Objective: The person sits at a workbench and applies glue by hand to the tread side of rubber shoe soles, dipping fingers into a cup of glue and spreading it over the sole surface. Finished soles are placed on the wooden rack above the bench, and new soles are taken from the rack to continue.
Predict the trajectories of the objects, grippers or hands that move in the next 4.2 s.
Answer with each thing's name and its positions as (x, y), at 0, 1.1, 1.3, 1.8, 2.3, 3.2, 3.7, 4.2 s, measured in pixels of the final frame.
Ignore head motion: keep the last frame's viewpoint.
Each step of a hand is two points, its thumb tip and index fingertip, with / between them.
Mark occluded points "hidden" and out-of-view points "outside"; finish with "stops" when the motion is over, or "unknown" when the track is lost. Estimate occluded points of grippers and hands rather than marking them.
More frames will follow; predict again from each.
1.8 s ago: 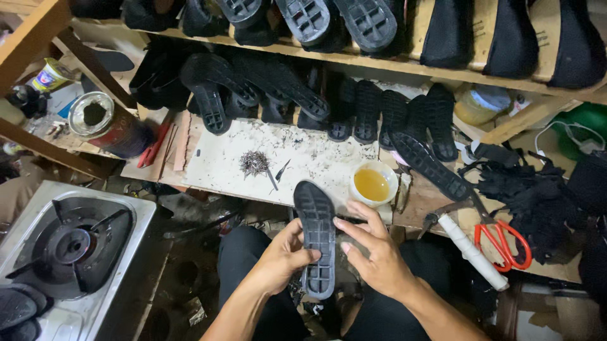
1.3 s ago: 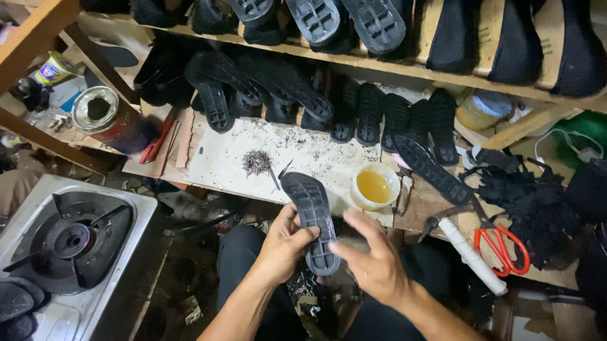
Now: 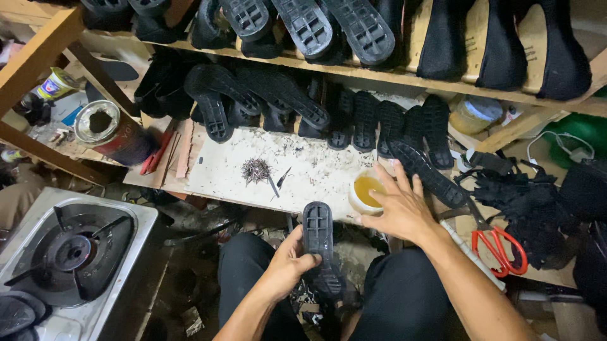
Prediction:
black rubber shoe sole: (322, 248) (320, 255) (319, 244) (319, 252) (316, 248) (320, 244) (312, 223) (310, 230)
left hand: (318, 259)/(322, 228) (316, 254)/(319, 223) (313, 242)/(317, 224) (315, 273)/(320, 223) (316, 260)/(316, 220) (315, 267)/(322, 222) (316, 243)/(308, 203) (313, 245)/(309, 205)
right hand: (362, 219)/(371, 190) (351, 257)/(331, 252) (344, 258)/(342, 229) (354, 237)/(347, 219) (353, 248)/(347, 228) (356, 259)/(335, 244) (344, 267)/(329, 264) (344, 280)/(330, 279)

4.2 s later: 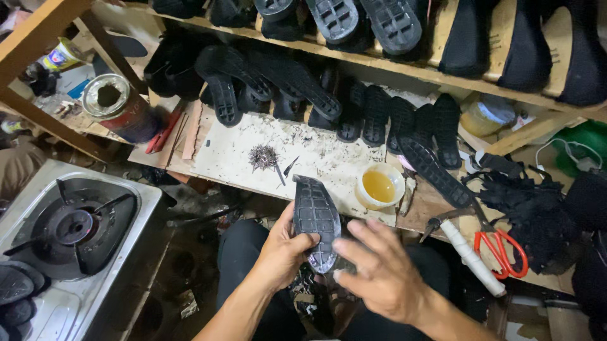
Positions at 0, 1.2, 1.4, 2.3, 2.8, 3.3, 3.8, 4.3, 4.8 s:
black rubber shoe sole: (315, 222) (328, 262) (314, 233) outside outside stops
black rubber shoe sole: (274, 8) (274, 8) (274, 8) (274, 8) outside (278, 105) (293, 233) (315, 256) (321, 251)
left hand: (317, 237)/(316, 197) (267, 263)/(293, 237) (211, 214)/(255, 199) outside (141, 71)/(167, 109) (230, 163)/(267, 144) (293, 229)/(300, 224) (310, 248)/(322, 228) (315, 238)/(326, 221)
right hand: (348, 274)/(334, 271) (384, 277)/(366, 218) (377, 262)/(362, 205) (227, 8)/outside (272, 29)/outside (300, 175)/(306, 145) (362, 212)/(373, 182) (372, 236)/(360, 223) (354, 259)/(336, 253)

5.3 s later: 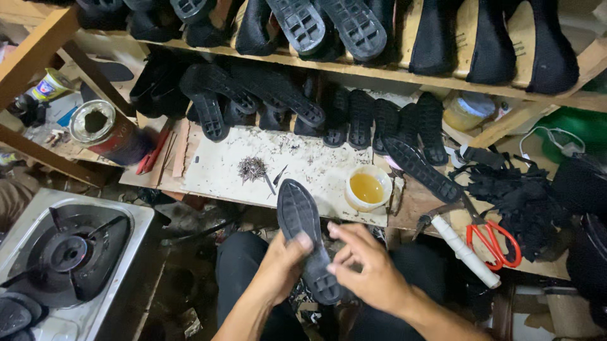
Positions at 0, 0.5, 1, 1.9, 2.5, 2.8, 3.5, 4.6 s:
black rubber shoe sole: (308, 241) (303, 226) (316, 221) (311, 215) (326, 249) (317, 239) (329, 263) (319, 248)
left hand: (305, 238)/(308, 224) (305, 244)/(310, 219) (311, 241)/(323, 209) (312, 254)/(318, 224) (329, 253)/(333, 228) (318, 247)/(317, 216) (326, 266)/(335, 219) (316, 254)/(325, 225)
right hand: (333, 268)/(330, 230) (364, 210)/(372, 196) (352, 254)/(334, 252) (357, 234)/(362, 191) (351, 208)/(361, 183) (365, 208)/(375, 196) (367, 224)/(348, 210) (350, 245)/(333, 229)

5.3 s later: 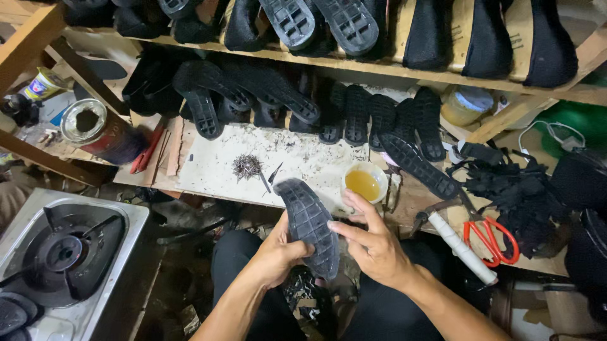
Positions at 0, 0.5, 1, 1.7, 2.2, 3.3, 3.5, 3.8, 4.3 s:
black rubber shoe sole: (309, 227) (302, 218) (330, 266) (282, 198) outside outside stops
black rubber shoe sole: (287, 20) (287, 20) (287, 20) (287, 20) (287, 20) (321, 37) (301, 194) (283, 206) (294, 256)
left hand: (309, 248)/(311, 203) (303, 238)/(302, 198) (297, 301)/(330, 271) (198, 178)/(224, 150) outside (261, 186)/(281, 166) (262, 182)/(286, 175) (279, 209)/(286, 200) (296, 241)/(304, 227)
right hand: (349, 239)/(330, 228) (343, 262)/(325, 260) (383, 232)/(361, 177) (352, 225)/(368, 172) (269, 76)/(297, 0) (334, 101)/(349, 68) (321, 246)/(330, 223) (356, 215)/(364, 189) (359, 210)/(365, 208)

